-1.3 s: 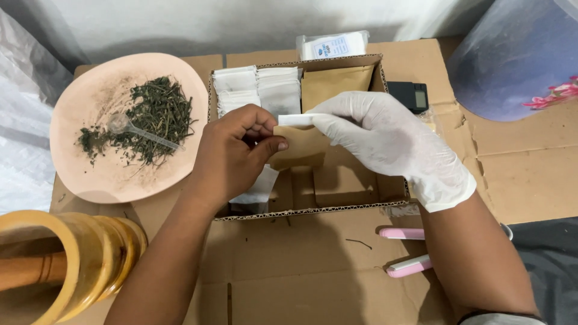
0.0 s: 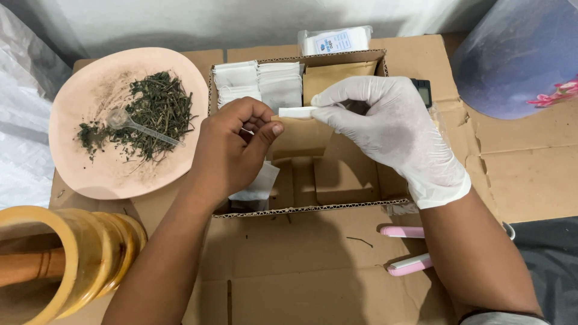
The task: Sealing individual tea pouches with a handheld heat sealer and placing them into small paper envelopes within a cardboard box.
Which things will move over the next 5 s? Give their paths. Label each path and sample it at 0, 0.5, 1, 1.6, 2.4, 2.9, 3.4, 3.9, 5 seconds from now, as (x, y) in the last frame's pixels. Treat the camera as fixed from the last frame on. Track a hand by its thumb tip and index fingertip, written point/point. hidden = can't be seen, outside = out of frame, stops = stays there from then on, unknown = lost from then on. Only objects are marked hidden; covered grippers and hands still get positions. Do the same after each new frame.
left hand: (277, 123)/(272, 131) (281, 128)/(272, 134) (279, 125)/(271, 133) (291, 140)/(282, 118) (295, 145)/(292, 125) (290, 142)/(287, 137) (294, 144)/(291, 133) (291, 141)/(286, 141) (298, 146)/(291, 140)
right hand: (316, 112)/(316, 105) (318, 114)/(317, 117) (320, 120)/(315, 120) (316, 128)/(313, 130) (313, 135)/(304, 138) (315, 131)/(300, 119) (310, 120)/(306, 109) (310, 129)/(303, 128) (308, 144)/(301, 143)

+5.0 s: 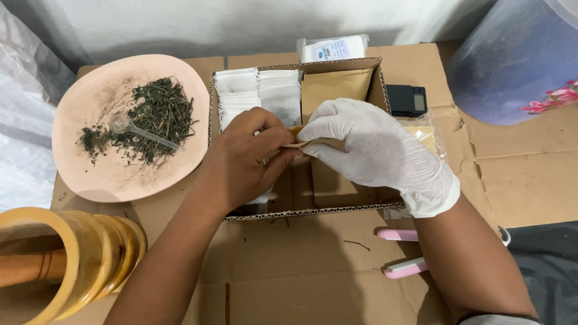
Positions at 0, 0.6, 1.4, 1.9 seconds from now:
left hand: (296, 150)/(289, 144) (292, 147)/(281, 144) (291, 152)/(285, 123) (293, 156)/(289, 144)
right hand: (306, 148)/(299, 147) (310, 142)/(297, 126) (311, 142)/(308, 140) (303, 155)/(302, 148)

